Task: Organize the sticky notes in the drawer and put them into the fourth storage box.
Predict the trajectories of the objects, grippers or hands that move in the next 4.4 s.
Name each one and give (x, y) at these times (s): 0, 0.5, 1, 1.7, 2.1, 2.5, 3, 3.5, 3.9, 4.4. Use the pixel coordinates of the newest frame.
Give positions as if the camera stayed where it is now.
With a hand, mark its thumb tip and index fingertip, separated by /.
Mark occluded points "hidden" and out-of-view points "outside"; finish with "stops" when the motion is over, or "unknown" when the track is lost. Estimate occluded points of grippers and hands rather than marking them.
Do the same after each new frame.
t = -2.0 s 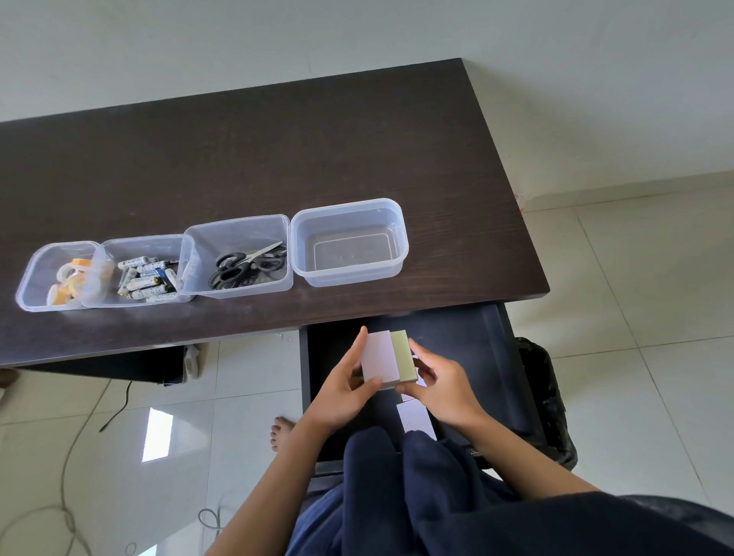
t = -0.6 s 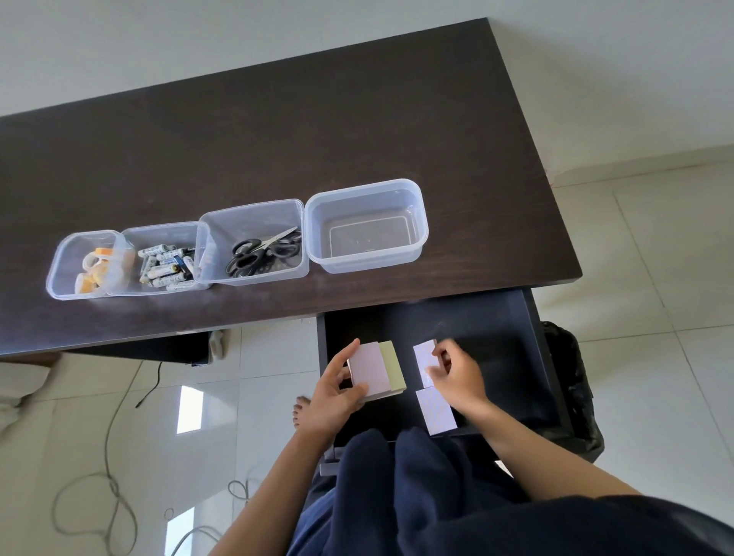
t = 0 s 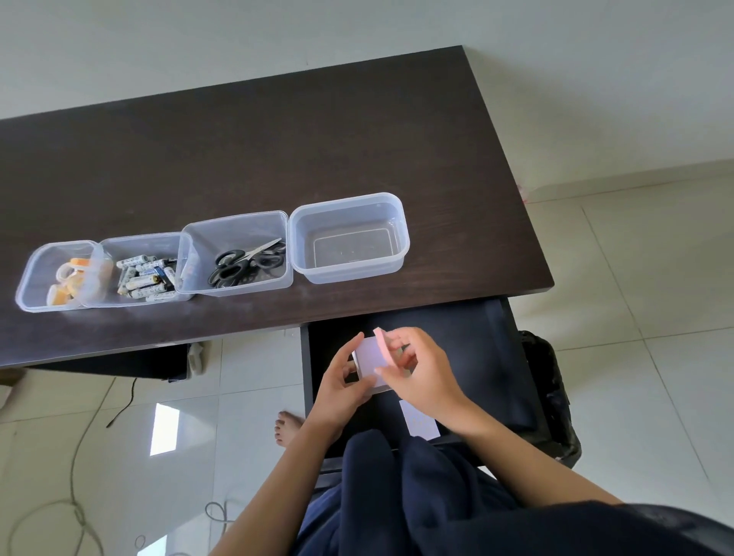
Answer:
stack of lilac and yellow-green sticky notes: (372, 362) (366, 368) (381, 371) (388, 367) (390, 367) (386, 364) (372, 367) (367, 374) (370, 374) (377, 375)
pink sticky note pad: (384, 349) (387, 357) (383, 360) (383, 361) (383, 361) (378, 356) (360, 362) (358, 371) (360, 369) (368, 371)
lilac sticky note pad: (420, 421) (420, 421) (420, 421) (420, 421) (420, 421) (420, 421) (420, 421) (420, 423) (415, 380) (384, 348)
left hand: (381, 377)/(368, 336) (375, 383)/(363, 339) (369, 370)/(368, 340) (374, 366)/(361, 327) (372, 364)/(366, 328) (371, 372)/(370, 338) (354, 376)/(355, 345) (352, 382)/(355, 354) (355, 381)/(358, 354) (361, 380)/(364, 350)
right hand: (381, 370)/(385, 342) (376, 372)/(394, 333) (377, 379)/(393, 332) (383, 368)/(395, 325) (384, 366)/(398, 325) (379, 363)/(392, 321) (415, 401)/(406, 374) (436, 414)/(416, 397) (423, 376)/(421, 360) (397, 358)/(393, 341)

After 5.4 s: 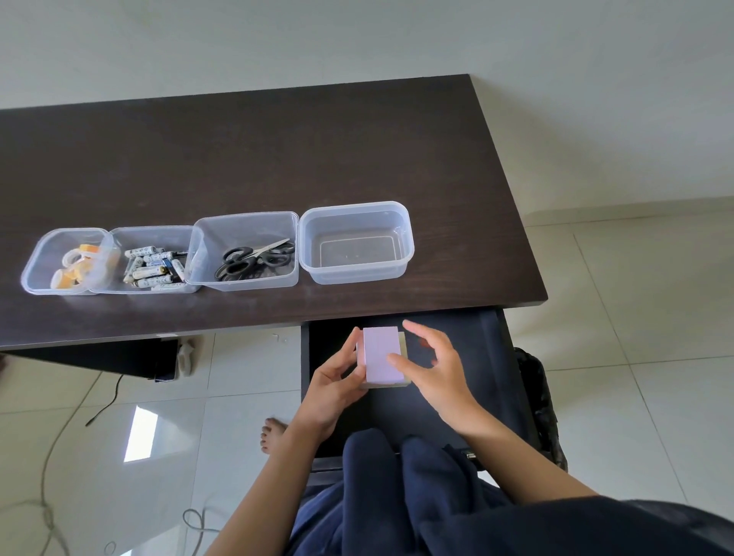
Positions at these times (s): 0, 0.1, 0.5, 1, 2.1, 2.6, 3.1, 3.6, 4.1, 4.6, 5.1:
stack of lilac and yellow-green sticky notes: (383, 361) (385, 359) (388, 340) (377, 265) (335, 251) stops
lilac sticky note pad: (382, 354) (384, 352) (387, 330) (366, 245) (319, 239) stops
left hand: (365, 370)/(364, 333) (367, 367)/(365, 330) (377, 349)/(377, 314) (349, 273)/(352, 235) (329, 262)/(300, 213) stops
right hand: (390, 355)/(402, 323) (392, 351)/(406, 314) (382, 335)/(400, 295) (359, 258)/(394, 216) (314, 242)/(345, 245) (326, 244)/(348, 244) (330, 234)/(343, 240) (337, 226)/(348, 237) (340, 227)/(343, 225) (333, 235)/(331, 236) (340, 230)/(333, 236)

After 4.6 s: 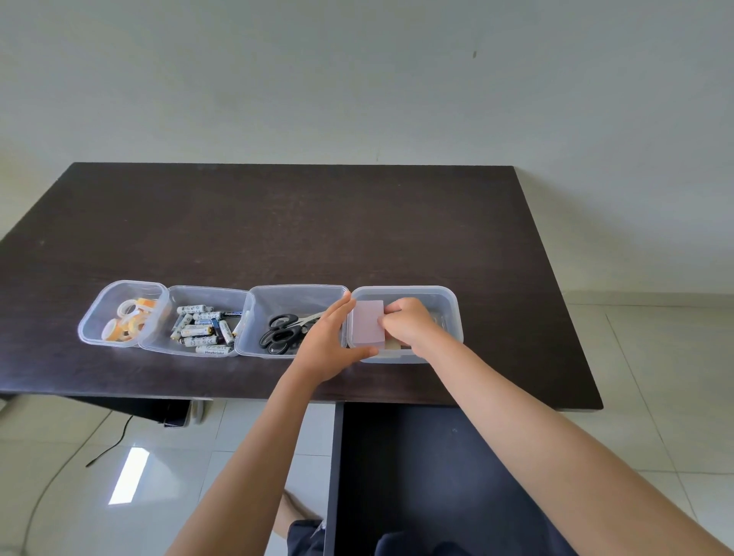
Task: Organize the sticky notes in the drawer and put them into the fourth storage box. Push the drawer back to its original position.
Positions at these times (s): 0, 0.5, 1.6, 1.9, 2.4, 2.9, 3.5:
black desk drawer: (447, 485) (447, 485) (447, 485) (448, 487) (452, 471) (446, 423) hidden
left hand: (377, 348)/(353, 295) (377, 345)/(356, 294) outside outside outside/(345, 541) (360, 436)/(341, 425) (360, 403)/(339, 405)
right hand: (381, 315)/(378, 316) (390, 311)/(381, 316) outside outside outside (437, 442)/(492, 444) (431, 407)/(441, 411)

